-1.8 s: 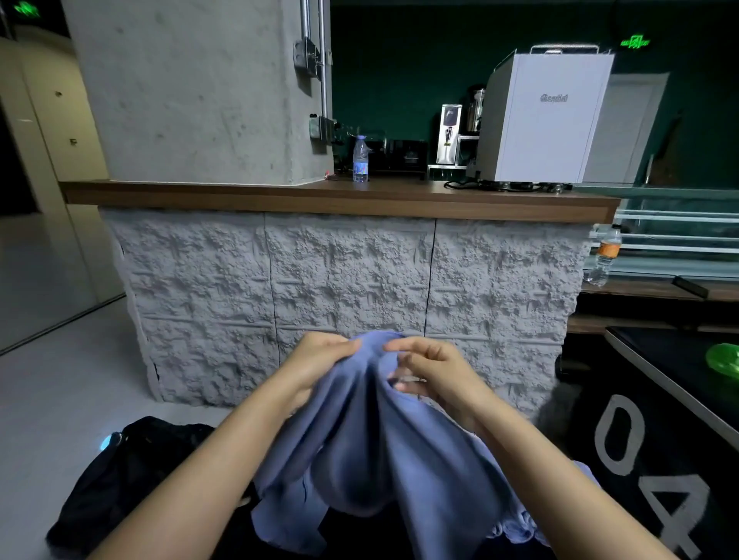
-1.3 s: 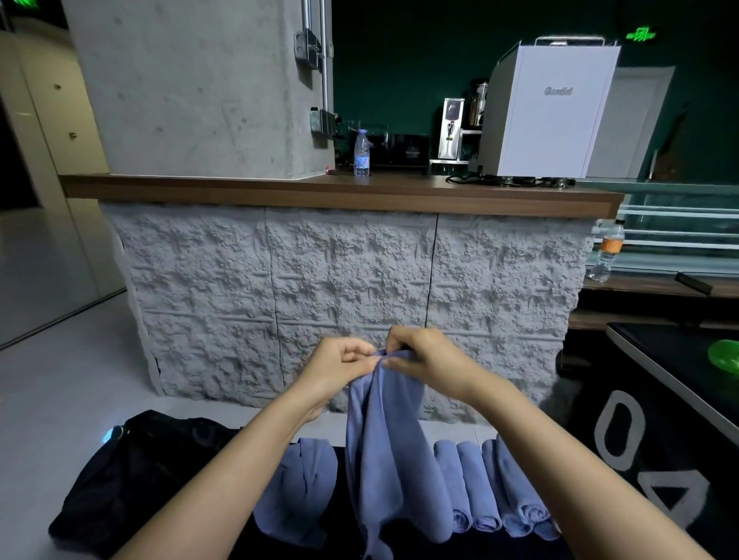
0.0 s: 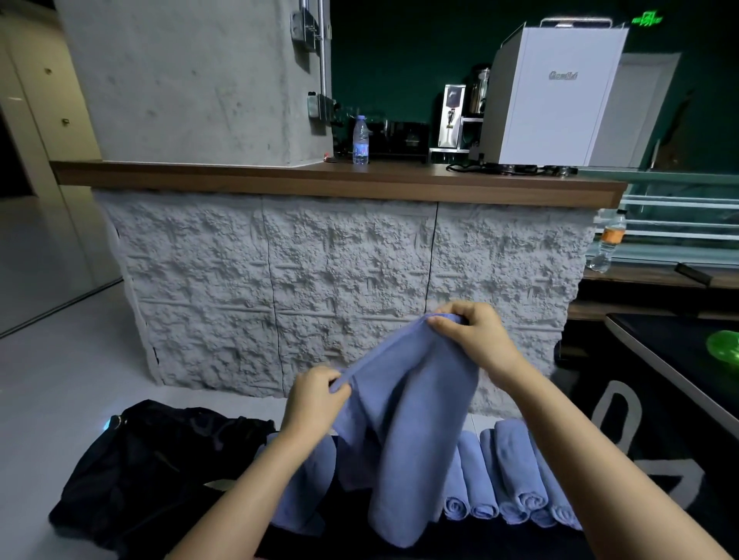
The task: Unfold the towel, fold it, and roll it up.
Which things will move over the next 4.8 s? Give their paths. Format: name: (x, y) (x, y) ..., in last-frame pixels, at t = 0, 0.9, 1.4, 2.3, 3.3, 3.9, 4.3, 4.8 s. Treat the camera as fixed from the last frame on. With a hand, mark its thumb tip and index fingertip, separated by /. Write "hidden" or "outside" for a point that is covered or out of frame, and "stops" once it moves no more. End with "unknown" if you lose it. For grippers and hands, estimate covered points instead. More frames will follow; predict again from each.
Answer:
blue microfiber towel: (410, 416) (359, 449) (393, 413) (363, 455) (366, 401) (370, 388) (372, 429) (381, 425)
left hand: (339, 385)/(329, 398) (365, 335)/(377, 350) (332, 356)/(337, 349) (360, 351)/(366, 349) (277, 338)/(276, 330) (262, 333)/(268, 328) (363, 345)/(360, 342) (379, 356)/(384, 341)
right hand: (429, 320)/(430, 325) (367, 342)/(362, 338) (426, 310)/(414, 324) (365, 351)/(365, 351) (462, 376)/(466, 381) (475, 337)/(477, 343) (388, 351)/(392, 354) (377, 369)/(389, 333)

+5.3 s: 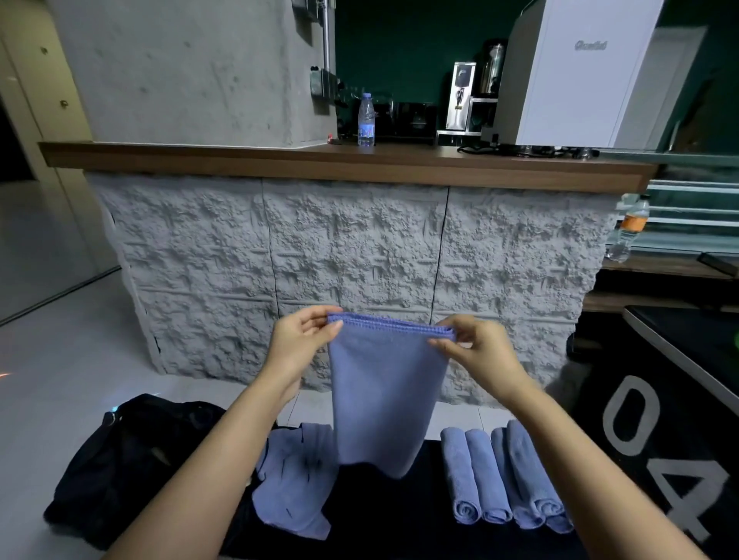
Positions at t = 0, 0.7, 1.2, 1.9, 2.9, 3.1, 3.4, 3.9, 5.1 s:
blue microfiber towel: (385, 390) (390, 474) (385, 445) (386, 477) (385, 475) (385, 475) (385, 475) (383, 475) (385, 492)
left hand: (340, 327)/(341, 312) (341, 387)/(342, 383) (341, 486)/(346, 485) (346, 507)/(347, 505) (350, 502)/(343, 500) (353, 501)/(352, 504) (354, 527)/(357, 502) (347, 493)/(340, 487) (349, 487)/(341, 482)
right hand: (431, 339)/(434, 338) (424, 385)/(433, 389) (428, 476)/(423, 476) (425, 521)/(425, 512) (417, 511)/(426, 504) (419, 513)/(418, 506) (419, 534)/(418, 522) (417, 498)/(420, 486) (417, 496)/(428, 486)

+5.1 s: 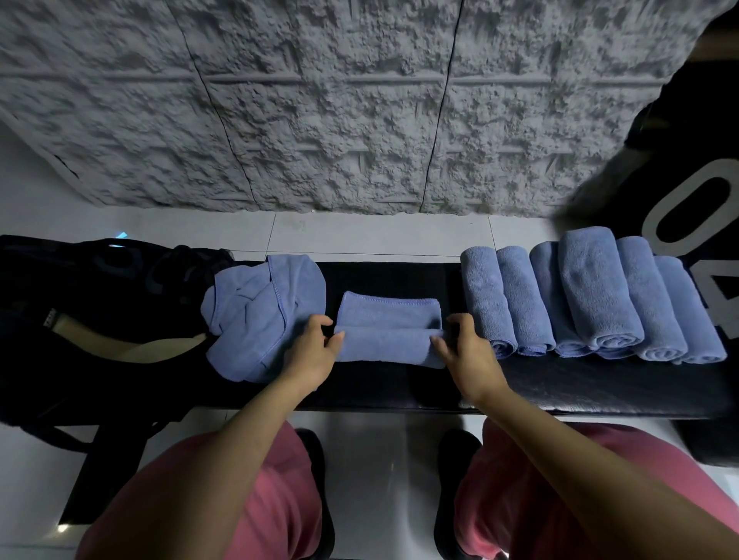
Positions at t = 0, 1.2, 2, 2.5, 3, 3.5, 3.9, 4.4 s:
blue microfiber towel: (389, 335) (386, 356) (428, 306) (555, 265) (553, 273) (569, 290) stops
blue microfiber towel: (263, 316) (263, 316) (263, 316) (263, 316) (263, 316) (270, 315) (304, 333) (342, 345)
left hand: (340, 331)/(330, 324) (345, 324)/(331, 341) (390, 262)/(403, 272) (538, 229)/(532, 231) (552, 235)/(509, 232) (312, 334)/(296, 301) (322, 343)/(322, 326) (371, 325)/(381, 328)
right hand: (433, 337)/(447, 323) (406, 365)/(421, 358) (461, 294)/(423, 316) (556, 297)/(574, 287) (567, 306)/(560, 281) (509, 302)/(514, 270) (402, 325)/(395, 295) (394, 327)/(376, 310)

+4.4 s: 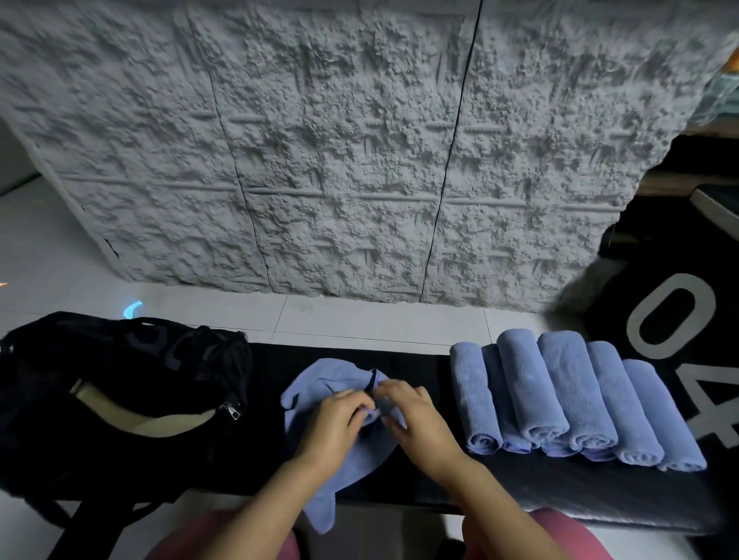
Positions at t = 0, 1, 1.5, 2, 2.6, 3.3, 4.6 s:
blue microfiber towel: (337, 430) (355, 491) (417, 477) (372, 469) (406, 425) (487, 506) (413, 478)
left hand: (365, 411)/(375, 414) (364, 178)/(348, 136) (340, 142)/(299, 80) (445, 158)/(404, 66) (183, 95)/(108, 46) (442, 177)/(459, 140) (286, 203)/(325, 169)
right hand: (386, 414)/(371, 397) (457, 227)/(498, 280) (467, 209)/(477, 231) (456, 196)/(483, 194) (680, 330)/(643, 291) (445, 182)/(512, 202) (491, 235)/(485, 226)

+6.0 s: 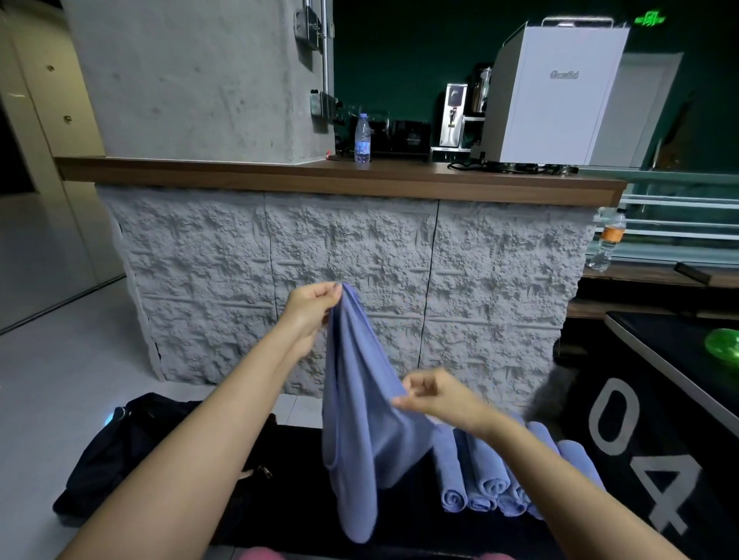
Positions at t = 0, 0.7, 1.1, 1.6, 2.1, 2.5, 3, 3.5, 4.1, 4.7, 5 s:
blue microfiber towel: (367, 416) (358, 387) (362, 387) (375, 418) (367, 414) (378, 411) (372, 378) (371, 456) (367, 466) (368, 461) (367, 470)
left hand: (344, 289)/(347, 287) (269, 322)/(272, 321) (266, 336)/(272, 335) (378, 334)/(377, 333) (357, 339)/(362, 338) (342, 382)/(345, 379) (341, 346)/(341, 339) (336, 490)/(338, 485) (337, 489)/(340, 493) (335, 485)/(335, 483) (334, 490)/(330, 483)
right hand: (391, 402)/(411, 407) (456, 350)/(456, 345) (452, 339)/(464, 349) (376, 336)/(376, 341) (397, 389)/(406, 381) (410, 394)/(420, 393) (411, 350)/(414, 348) (399, 494)/(401, 490) (402, 516)/(394, 505) (400, 491)/(404, 484) (397, 495)/(407, 492)

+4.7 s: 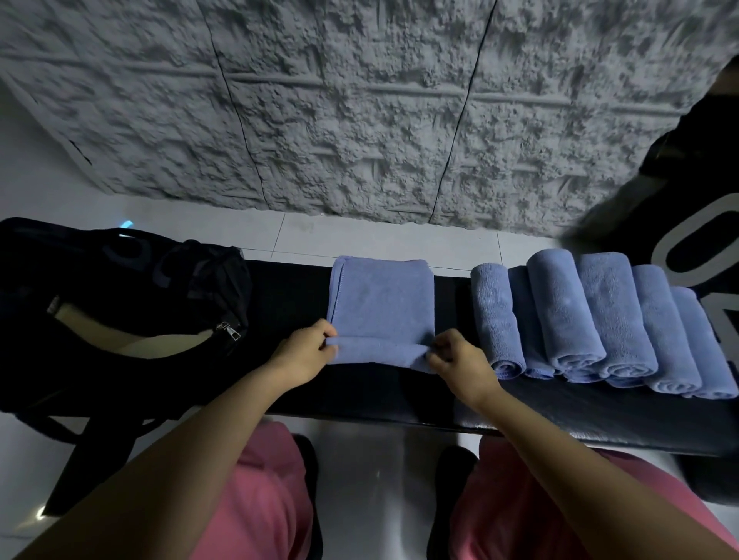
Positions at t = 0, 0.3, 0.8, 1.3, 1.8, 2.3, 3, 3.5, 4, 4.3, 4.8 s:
blue microfiber towel: (381, 314) (379, 325) (379, 324) (376, 337) (375, 335) (375, 357) (374, 343) (460, 323) (530, 295) stops
left hand: (334, 345)/(334, 340) (333, 349)/(326, 340) (328, 364)/(346, 344) (333, 342)/(325, 333) (329, 367)/(342, 337) (332, 326)/(318, 340) (345, 309)/(348, 302) (451, 271)/(445, 264) (537, 261)/(518, 251) (520, 252)/(515, 238) (484, 278)/(489, 251)
right hand: (426, 353)/(431, 341) (423, 357)/(437, 353) (426, 396)/(422, 364) (424, 350)/(435, 339) (424, 384)/(413, 345) (422, 352)/(426, 355) (431, 323)/(425, 354) (480, 360)/(479, 323) (530, 370)/(541, 339) (516, 352)/(514, 322) (493, 348)/(504, 322)

